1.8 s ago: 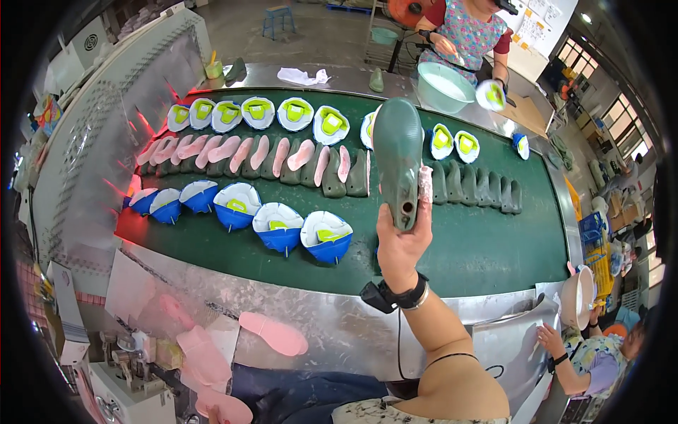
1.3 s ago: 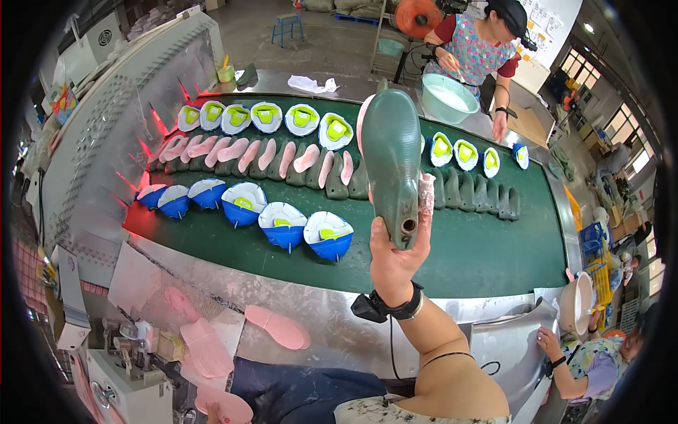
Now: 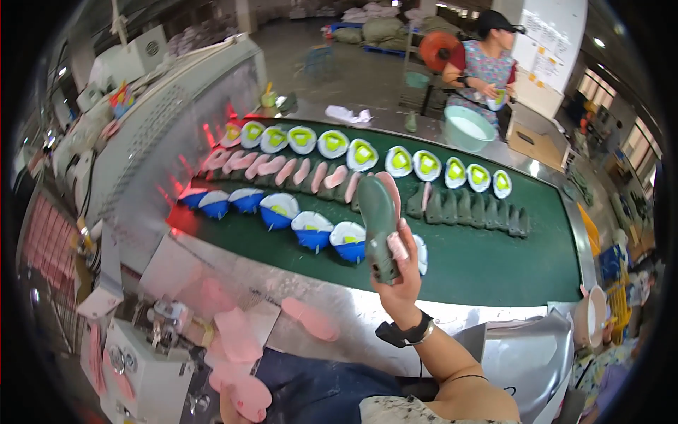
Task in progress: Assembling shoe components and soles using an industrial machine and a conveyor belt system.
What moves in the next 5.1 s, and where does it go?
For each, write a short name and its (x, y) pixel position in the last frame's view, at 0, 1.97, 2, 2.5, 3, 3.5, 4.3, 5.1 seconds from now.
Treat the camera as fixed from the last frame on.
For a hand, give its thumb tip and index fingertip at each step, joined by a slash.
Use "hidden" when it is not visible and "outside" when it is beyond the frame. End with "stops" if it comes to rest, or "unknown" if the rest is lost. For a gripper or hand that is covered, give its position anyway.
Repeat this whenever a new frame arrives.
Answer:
green shoe last: (378, 225) (169, 367) (165, 371) (278, 334) (560, 286) (562, 255) (562, 255) hidden
stack of pink insoles: (242, 390) (217, 354) (220, 355) (251, 366) (266, 370) (273, 391) (271, 387) (263, 405)
pink insole: (391, 196) (313, 345) (312, 346) (277, 335) (536, 248) (434, 212) (370, 182) (370, 182)
left hand: (225, 381)/(239, 374) (233, 345)/(225, 341) (236, 349)/(224, 344) (260, 353)/(253, 340) (261, 354)/(262, 344) (262, 381)/(274, 375) (265, 382)/(274, 374) (250, 398)/(261, 387)
right hand: (374, 267)/(388, 234) (279, 339)/(271, 322) (282, 342)/(273, 324) (314, 326)/(304, 317) (531, 255)/(530, 257) (441, 223)/(443, 215) (290, 341)/(286, 332) (199, 321)/(194, 313)

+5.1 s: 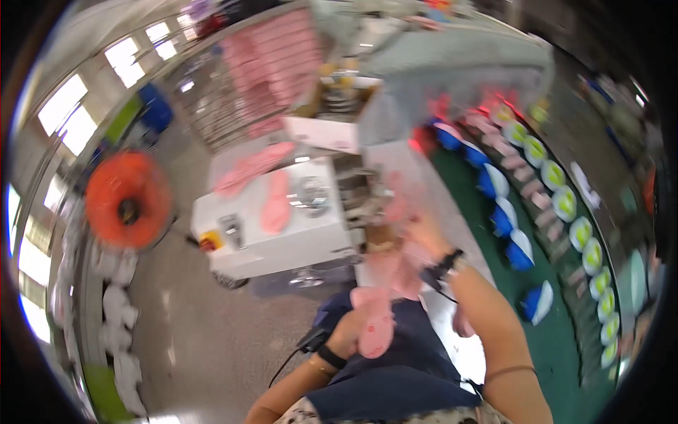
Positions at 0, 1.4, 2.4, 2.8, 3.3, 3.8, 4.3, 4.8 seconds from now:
green shoe last: (585, 332) (585, 332) (585, 332) (585, 332) (585, 332) (585, 332) (578, 294) (598, 285)
stack of pink insoles: (373, 321) (391, 268) (342, 279) (343, 275) (373, 268) (388, 267) (380, 278) (390, 280)
pink insole: (397, 199) (581, 258) stops
pink insole: hidden hidden (381, 154) (400, 141) (585, 273) stops
left hand: (373, 307)/(387, 308) (387, 261)/(394, 268) (338, 265)/(350, 270) (342, 285)/(332, 304) (370, 259)/(377, 269) (381, 261)/(384, 272) (378, 266)/(381, 275) (386, 272)/(389, 280)
right hand: (407, 217)/(408, 207) (555, 255)/(558, 252) (393, 174)/(392, 170) (400, 158)/(401, 160) (570, 284)/(575, 283) (573, 298)/(586, 287) (572, 300)/(583, 283) (589, 285)/(610, 283)

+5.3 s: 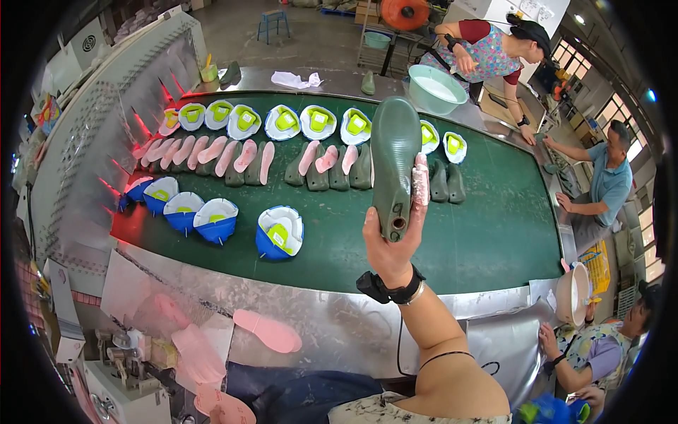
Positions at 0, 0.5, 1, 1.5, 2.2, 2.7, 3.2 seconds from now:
green shoe last: (395, 164) (416, 173) (514, 191) (520, 214) stops
stack of pink insoles: (225, 407) (227, 410) (229, 402) (246, 416) (244, 421) outside (238, 406)
pink insole: hidden hidden hidden (207, 393) (138, 320) (139, 284) (415, 170)
left hand: (214, 408)/(228, 405) (216, 414)/(230, 407) (223, 409)/(230, 400) (248, 416)/(239, 403) (227, 420)/(235, 408) outside (229, 405)/(244, 406)
right hand: (375, 208)/(419, 169) (388, 223)/(442, 182) (493, 190)/(510, 185) (239, 389)/(245, 380) (158, 328)/(162, 323) (149, 295)/(151, 298) (410, 184)/(414, 179)

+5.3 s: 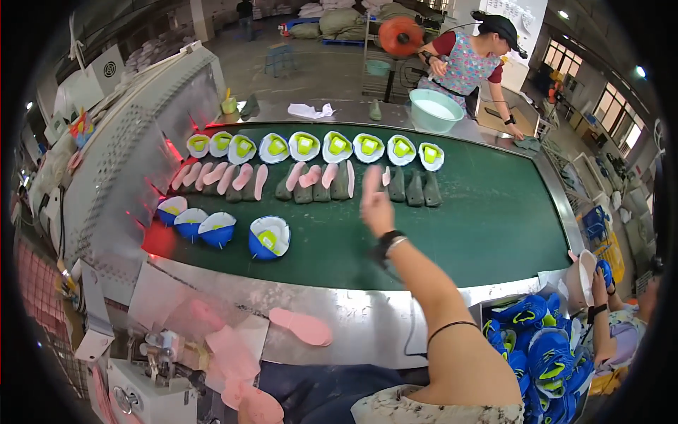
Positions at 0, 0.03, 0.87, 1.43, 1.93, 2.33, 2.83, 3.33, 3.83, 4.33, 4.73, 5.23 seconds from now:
stack of pink insoles: (254, 404) (257, 399) (249, 405) (261, 422) outside (253, 413) (260, 404) (265, 402) (264, 411) (266, 419) outside (266, 403)
pink insole: (371, 185) (398, 180) (379, 181) stops
pink insole: hidden hidden (225, 383) (187, 333) (157, 314) (323, 192) (417, 181) (411, 187) stops
pink insole: hidden hidden hidden hidden hidden hidden hidden hidden (239, 365) (181, 316) (177, 292) (396, 184)
left hand: (244, 401)/(257, 398) (245, 399)/(257, 397) (239, 395)/(235, 388) (242, 419)/(257, 410) outside (246, 406)/(257, 403) (248, 401)/(258, 394) (255, 397)/(269, 392) (248, 404)/(257, 396) (249, 420)/(259, 408) outside/(260, 419) (262, 405)/(273, 396)
right hand: (349, 203)/(351, 204) (374, 196)/(377, 200) (245, 394)/(246, 386) (187, 334)/(182, 321) (166, 322)/(170, 323) (334, 211)/(336, 205) (421, 195)/(422, 190) (409, 201)/(410, 191) (243, 362)/(246, 361) (194, 322)/(187, 314) (175, 312)/(182, 310) (395, 198)/(397, 197)

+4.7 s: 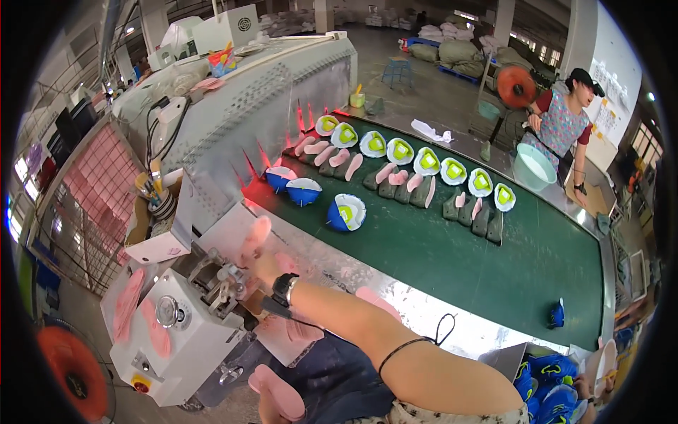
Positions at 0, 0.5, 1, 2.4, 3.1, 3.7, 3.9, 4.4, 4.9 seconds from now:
stack of pink insoles: (279, 392) (295, 369) (301, 372) (311, 364) (306, 372) (297, 385) (302, 388) (292, 399) (310, 388)
pink insole: (255, 240) (481, 216) (468, 209) stops
pink insole: hidden hidden hidden hidden (283, 358) (274, 313) (257, 291) (259, 254) (375, 205)
left hand: (258, 386)/(279, 383) (290, 370)/(304, 366) (288, 365)/(305, 365) (306, 370)/(317, 363) (295, 363)/(298, 356) (275, 372)/(299, 366) (286, 377)/(309, 372) (274, 389)/(293, 389) (297, 377)/(315, 377)
right hand: (246, 255)/(252, 257) (478, 228)/(480, 228) (447, 232)/(450, 222) (412, 307)/(417, 291) (308, 357)/(310, 347) (275, 300)/(280, 298) (264, 286)/(270, 282) (257, 262)/(259, 265) (367, 217)/(372, 211)

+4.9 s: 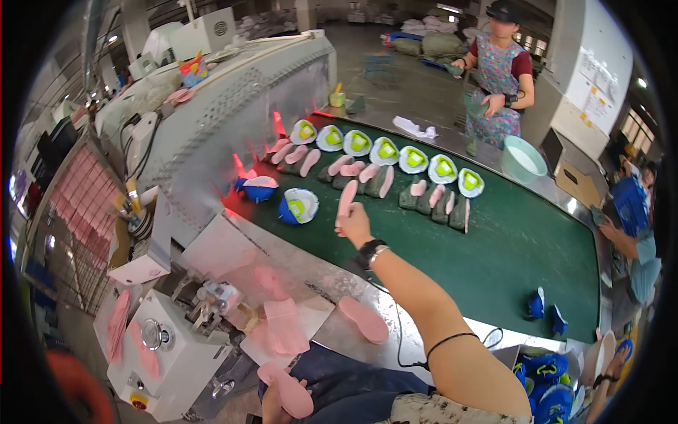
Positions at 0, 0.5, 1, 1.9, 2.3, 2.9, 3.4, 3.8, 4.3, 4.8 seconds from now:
stack of pink insoles: (287, 390) (290, 393) (294, 390) hidden hidden (278, 403) (288, 408) (290, 407) (286, 380) (355, 350)
pink insole: (346, 204) (327, 204) (326, 196) (323, 166) (319, 159) stops
pink insole: hidden hidden hidden hidden hidden (258, 330) (238, 308) (286, 220) (403, 180) (403, 180)
left hand: (273, 380)/(292, 379) (282, 381)/(298, 383) (280, 384)/(292, 382) (293, 364)/(299, 364) (287, 368)/(292, 366) (257, 390)/(279, 382) (271, 402)/(289, 394) (277, 391)/(292, 393) (278, 372)/(289, 370) (310, 366)/(317, 355)
right hand: (340, 216)/(346, 210) (329, 217)/(335, 209) (323, 209)/(329, 199) (312, 179)/(317, 176) (269, 217)/(270, 214) (266, 322)/(268, 312) (259, 301)/(262, 296) (289, 235)/(289, 239) (346, 203)/(348, 197) (362, 355)/(361, 351)

